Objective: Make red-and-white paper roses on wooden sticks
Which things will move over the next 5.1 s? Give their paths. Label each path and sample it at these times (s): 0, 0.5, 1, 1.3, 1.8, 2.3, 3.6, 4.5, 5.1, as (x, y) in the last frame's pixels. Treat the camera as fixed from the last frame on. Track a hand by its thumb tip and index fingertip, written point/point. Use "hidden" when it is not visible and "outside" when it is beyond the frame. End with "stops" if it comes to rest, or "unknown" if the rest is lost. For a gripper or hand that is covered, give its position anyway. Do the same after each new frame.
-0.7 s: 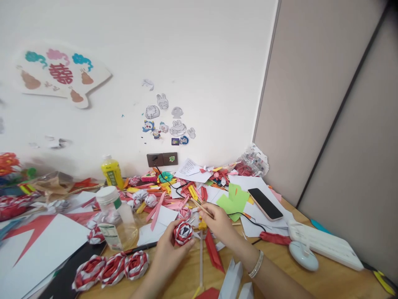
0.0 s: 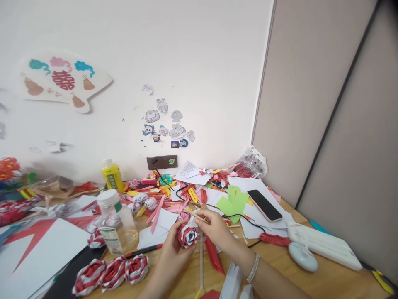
red-and-white paper rose: (188, 236) (190, 242) (190, 246) (190, 247) (193, 250) (193, 248) (193, 248) (192, 246) (187, 242)
wooden stick: (206, 221) (203, 222) (203, 223) (203, 223) (202, 225) (205, 224) (203, 229) stops
left hand: (195, 243)/(188, 221) (197, 249)/(196, 226) (194, 250)/(196, 230) (196, 250)/(194, 229) (198, 258)/(198, 235) (197, 256)/(199, 233) (197, 255)/(198, 237) (195, 250)/(195, 233) (192, 244)/(194, 228)
right hand: (196, 220)/(190, 217) (195, 225)/(195, 227) (193, 230)/(197, 232) (194, 230)/(195, 230) (199, 234)/(197, 234) (200, 235)/(199, 233) (198, 234)/(199, 237) (198, 233)/(197, 237) (198, 229)/(189, 230)

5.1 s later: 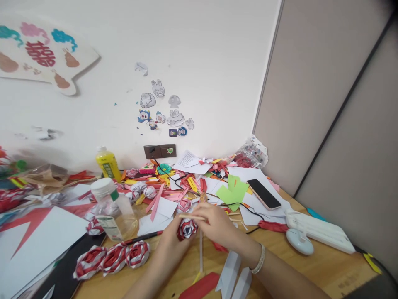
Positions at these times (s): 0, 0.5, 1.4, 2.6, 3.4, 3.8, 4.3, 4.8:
red-and-white paper rose: (187, 229) (186, 224) (192, 232) (193, 235) (189, 229) (191, 230) (191, 230) (183, 221)
wooden stick: (203, 218) (208, 207) (207, 210) (205, 221) (206, 219) (206, 219) (204, 228) hidden
left hand: (192, 231)/(193, 216) (194, 228)/(187, 207) (196, 239)/(196, 215) (195, 238)/(197, 227) (195, 232)/(192, 221) (197, 236)/(194, 221) (197, 237)/(194, 227) (192, 225)/(184, 208)
right hand: (198, 217)/(189, 218) (196, 209)/(196, 211) (194, 217)/(197, 214) (198, 220)/(195, 224) (198, 219)/(187, 219) (198, 219)/(195, 223) (203, 221)/(200, 225) (223, 199)/(221, 192)

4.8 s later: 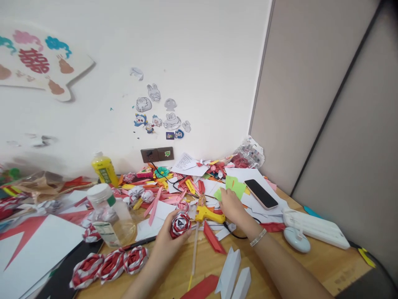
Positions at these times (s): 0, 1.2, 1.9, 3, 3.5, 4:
red-and-white paper rose: (181, 224) (173, 211) (175, 214) (175, 212) (172, 212) (178, 215)
left hand: (190, 228)/(182, 211) (175, 218)/(168, 203) (176, 222)/(172, 207) (175, 220)/(169, 206) (174, 219)/(167, 205) (179, 223)/(174, 207)
right hand: (221, 200)/(219, 194) (205, 212)/(207, 214) (205, 216)/(205, 216) (203, 213)/(211, 218) (202, 216)/(210, 218) (201, 222)/(198, 205)

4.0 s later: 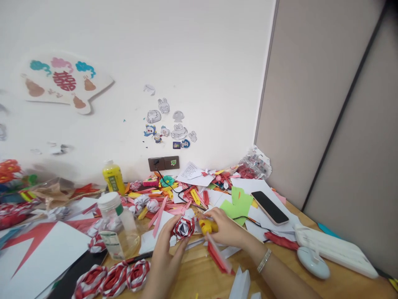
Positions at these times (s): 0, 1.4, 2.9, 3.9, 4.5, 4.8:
red-and-white paper rose: (184, 227) (186, 232) (182, 236) (186, 242) (189, 247) (190, 247)
wooden stick: hidden (237, 230) (237, 230) (212, 216) (200, 233) (197, 233)
yellow hot glue gun: (207, 225) hidden (206, 234) (206, 234) hidden hidden
left hand: (184, 235)/(180, 217) (187, 240)/(175, 216) (190, 240)/(183, 224) (199, 246)/(190, 228) (202, 251)/(195, 232) (201, 253)/(195, 234)
right hand: (207, 236)/(204, 217) (194, 245)/(189, 221) (201, 224)/(198, 208) (210, 214)/(207, 216) (198, 233)/(194, 236) (199, 236)/(195, 236)

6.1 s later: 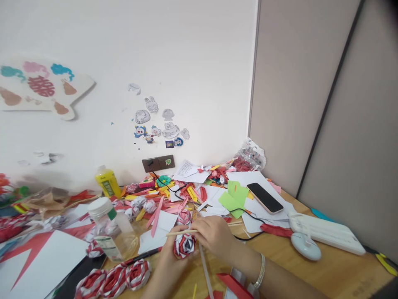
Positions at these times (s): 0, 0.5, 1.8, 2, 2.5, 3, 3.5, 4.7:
wooden stick: (194, 231) (194, 236) (203, 224) (204, 223) (203, 224) (204, 222) (205, 221) (202, 226)
left hand: (197, 247)/(189, 228) (199, 248)/(190, 230) (195, 255)/(192, 234) (195, 255)/(191, 235) (195, 252)/(189, 231) (197, 252)/(194, 233) (197, 254)/(195, 234) (192, 243)/(185, 225)
right hand: (191, 232)/(191, 232) (192, 232)/(192, 234) (193, 234)/(195, 237) (192, 235)/(196, 238) (192, 233)/(194, 235) (194, 234)/(196, 233) (194, 235)/(195, 233) (198, 228)/(188, 227)

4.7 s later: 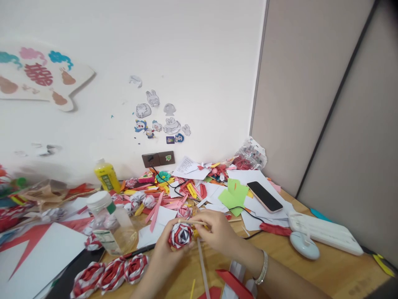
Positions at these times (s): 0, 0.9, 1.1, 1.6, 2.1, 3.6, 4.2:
wooden stick: (203, 223) (201, 228) (196, 219) (191, 227) (190, 227) (190, 228) (195, 221)
left hand: (192, 239)/(185, 221) (187, 233)/(175, 219) (188, 234)/(178, 219) (190, 236)/(185, 226) (192, 238)/(186, 230) (192, 239)/(181, 229) (189, 241)/(180, 223)
right hand: (198, 224)/(188, 224) (190, 230)/(186, 235) (197, 219)/(190, 216) (189, 229)/(188, 228) (192, 227)/(190, 230) (192, 228)/(187, 229) (190, 227)/(190, 226)

